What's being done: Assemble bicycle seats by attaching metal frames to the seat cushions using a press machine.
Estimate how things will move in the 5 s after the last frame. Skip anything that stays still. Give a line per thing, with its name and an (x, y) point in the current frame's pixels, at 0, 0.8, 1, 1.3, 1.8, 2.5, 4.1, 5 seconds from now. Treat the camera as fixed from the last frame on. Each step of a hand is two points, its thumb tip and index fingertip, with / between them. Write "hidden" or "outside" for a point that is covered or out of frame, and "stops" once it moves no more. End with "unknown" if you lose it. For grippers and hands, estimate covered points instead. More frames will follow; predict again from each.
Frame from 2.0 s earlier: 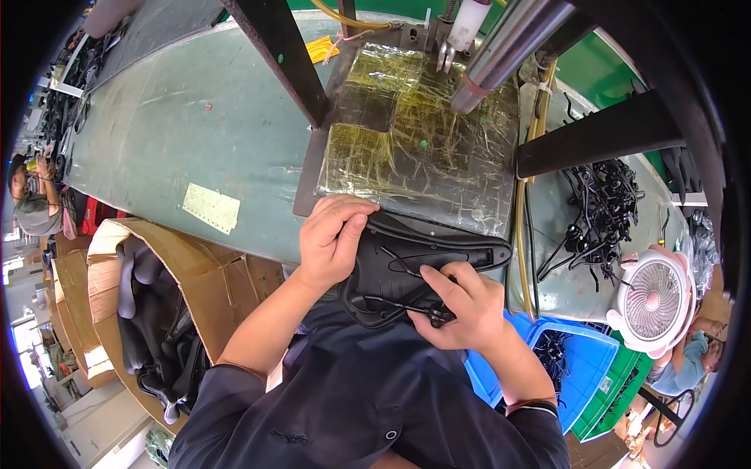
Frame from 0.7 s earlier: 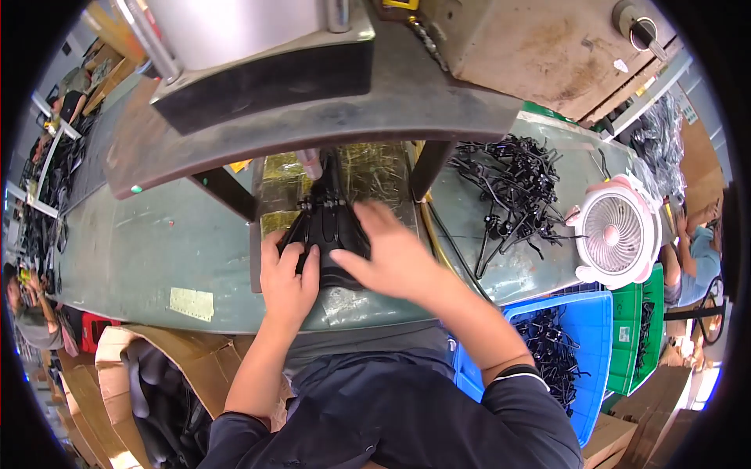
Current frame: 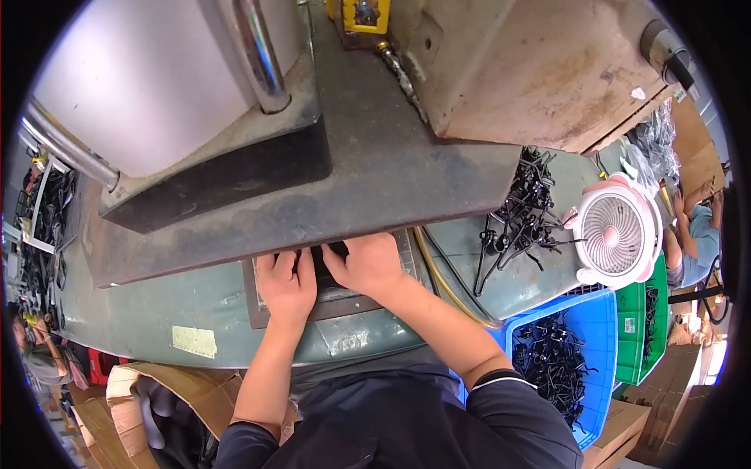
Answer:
black bicycle saddle: (319, 253) (402, 318) (523, 213) hidden hidden hidden hidden hidden
black metal seat rail frame: (353, 260) (401, 275) hidden hidden hidden hidden hidden hidden
black bicycle saddle: hidden hidden hidden hidden hidden (186, 454) (334, 314) (327, 312)
black metal seat rail frame: hidden hidden hidden hidden hidden (497, 228) (377, 330) (338, 335)
left hand: (301, 247)/(294, 255) (348, 310)/(354, 281) (339, 326)/(345, 295) (209, 344)/(210, 333) (201, 460)/(194, 466) (209, 468)/(206, 466) (312, 304)/(294, 279) (270, 292)/(281, 283)
right hand: (328, 248)/(334, 210) (426, 278)/(429, 247) (468, 234)/(484, 214) (485, 152)/(498, 132) (464, 221)/(459, 188) (503, 213)/(506, 191) (383, 343)/(376, 302) (343, 346)/(315, 319)

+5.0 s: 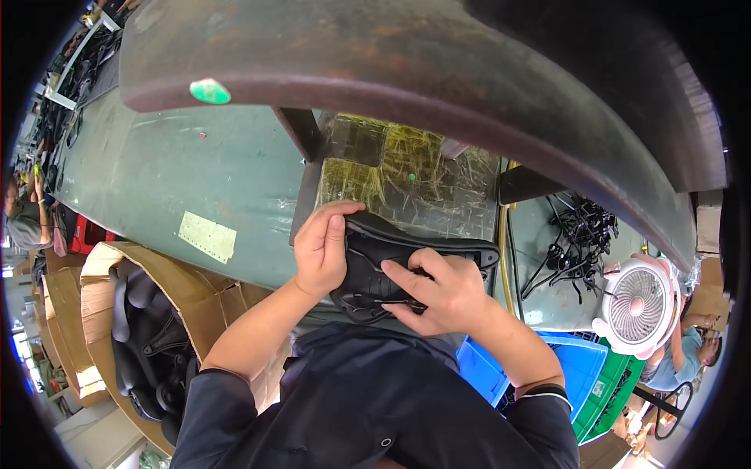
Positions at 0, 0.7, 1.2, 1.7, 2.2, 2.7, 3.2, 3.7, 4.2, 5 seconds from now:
black bicycle saddle: (397, 263) (405, 218) (416, 187) (423, 193) (589, 249) hidden hidden hidden hidden hidden
black metal seat rail frame: (401, 293) (409, 194) (428, 158) (432, 161) hidden hidden hidden hidden hidden hidden
black bicycle saddle: hidden hidden hidden hidden hidden hidden (165, 409) (121, 250) (371, 246) (404, 274)
black metal seat rail frame: hidden (554, 268) (554, 268) (554, 268) (559, 265) (562, 263) (565, 262) (515, 249) (540, 278) (406, 295)
left hand: (337, 216)/(351, 210) (387, 231)/(378, 225) (403, 177)/(391, 177) (382, 189)/(382, 158) (420, 296)/(434, 265) (126, 304)/(115, 293) (173, 399)/(152, 389) (96, 301)/(80, 278) (332, 254)/(289, 216) (341, 220)/(351, 212)
right hand: (396, 306)/(387, 268) (432, 242)/(469, 188) (427, 189)/(455, 160) (441, 215)/(473, 175) (547, 265)/(570, 250) (534, 249)/(561, 240) (560, 269)/(567, 250) (521, 267)/(528, 241) (521, 287)/(546, 261) (402, 311)/(414, 273)

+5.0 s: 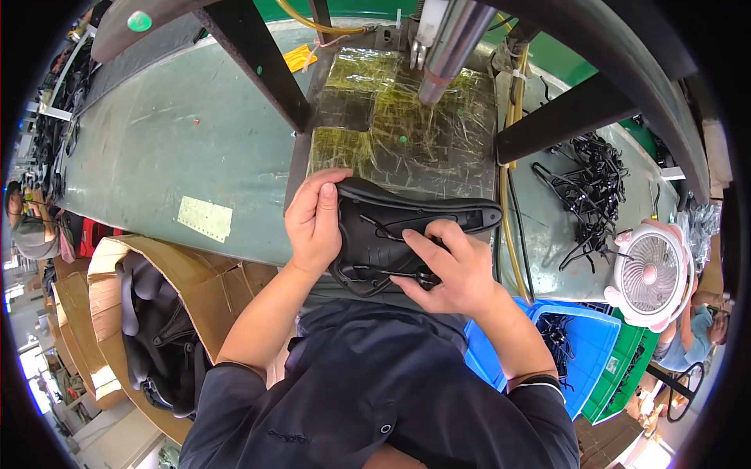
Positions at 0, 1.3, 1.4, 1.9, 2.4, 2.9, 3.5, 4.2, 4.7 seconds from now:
black bicycle saddle: (399, 234) (400, 134) (399, 136) (411, 161) (617, 166) hidden hidden hidden hidden
black metal seat rail frame: (405, 260) (411, 104) (411, 106) (414, 120) hidden hidden hidden hidden hidden
black bicycle saddle: hidden hidden hidden hidden hidden hidden (164, 385) (316, 207) (385, 230)
black metal seat rail frame: (563, 185) (563, 185) (563, 185) (563, 185) (563, 185) (529, 167) (568, 245) (531, 234) (490, 276)
left hand: (330, 184)/(340, 176) (386, 136)/(375, 141) (386, 141)/(375, 140) (374, 156)/(373, 130) (386, 256)/(395, 241) (162, 349)/(145, 351) (189, 393)/(183, 393) (344, 221)/(330, 201) (372, 214)/(365, 174)
right hand: (400, 276)/(408, 232) (417, 144)/(438, 110) (413, 144)/(439, 110) (457, 177)/(466, 138) (594, 178)/(600, 170) (531, 178)/(537, 171) (582, 233)/(582, 213) (523, 249)/(549, 221) (469, 284)/(499, 231)

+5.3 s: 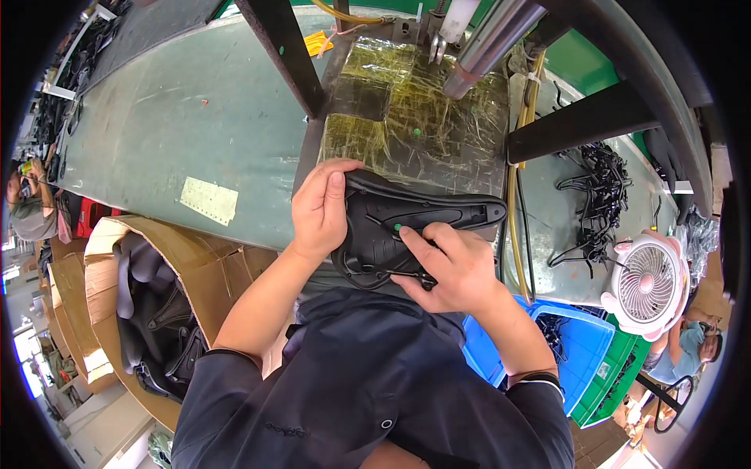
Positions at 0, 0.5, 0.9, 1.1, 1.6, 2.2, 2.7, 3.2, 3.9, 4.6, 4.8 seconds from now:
black bicycle saddle: (401, 229) (401, 228) (402, 229) (406, 224) (413, 153) (419, 121) (417, 135) (501, 259) hidden hidden hidden
black metal seat rail frame: (408, 260) (405, 255) (390, 249) (404, 248) (430, 138) (442, 101) (441, 114) (538, 227) hidden hidden hidden
left hand: (338, 171)/(352, 165) (334, 171)/(351, 167) (344, 172)/(358, 167) (366, 197)/(372, 173) (398, 173)/(384, 162) (401, 124)/(389, 125) (398, 136)/(382, 100) (440, 209)/(448, 193) (147, 321)/(135, 316) (166, 331)/(152, 322) (165, 321)/(151, 311)
right hand: (404, 276)/(406, 229) (399, 272)/(401, 225) (391, 265)/(381, 217) (404, 255)/(388, 211) (427, 180)/(454, 142) (431, 138)/(451, 109) (422, 131)/(469, 110) (483, 238)/(515, 202) (516, 127)/(518, 108) (569, 130)/(577, 125) (580, 194)/(580, 192)

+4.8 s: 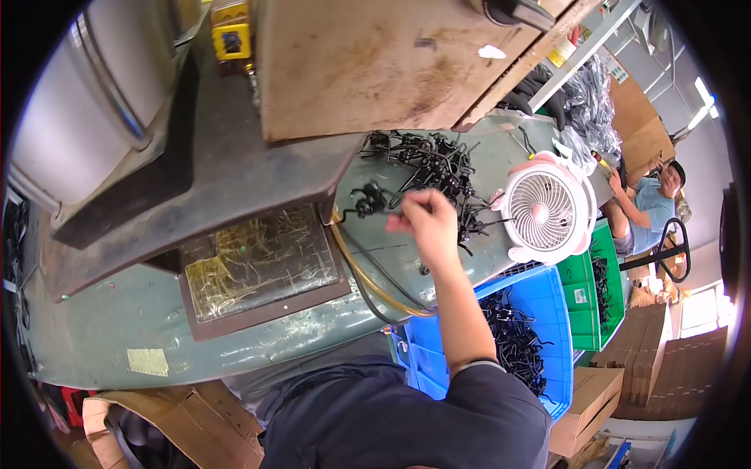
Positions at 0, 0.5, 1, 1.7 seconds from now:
black bicycle saddle: hidden (89, 435) (263, 309) (274, 322)
black metal seat rail frame: (375, 202) (384, 235) (420, 251) (300, 338)
right hand: (404, 201)/(404, 200) (374, 250)/(393, 213) (399, 272)/(410, 241) (303, 351)/(288, 316)

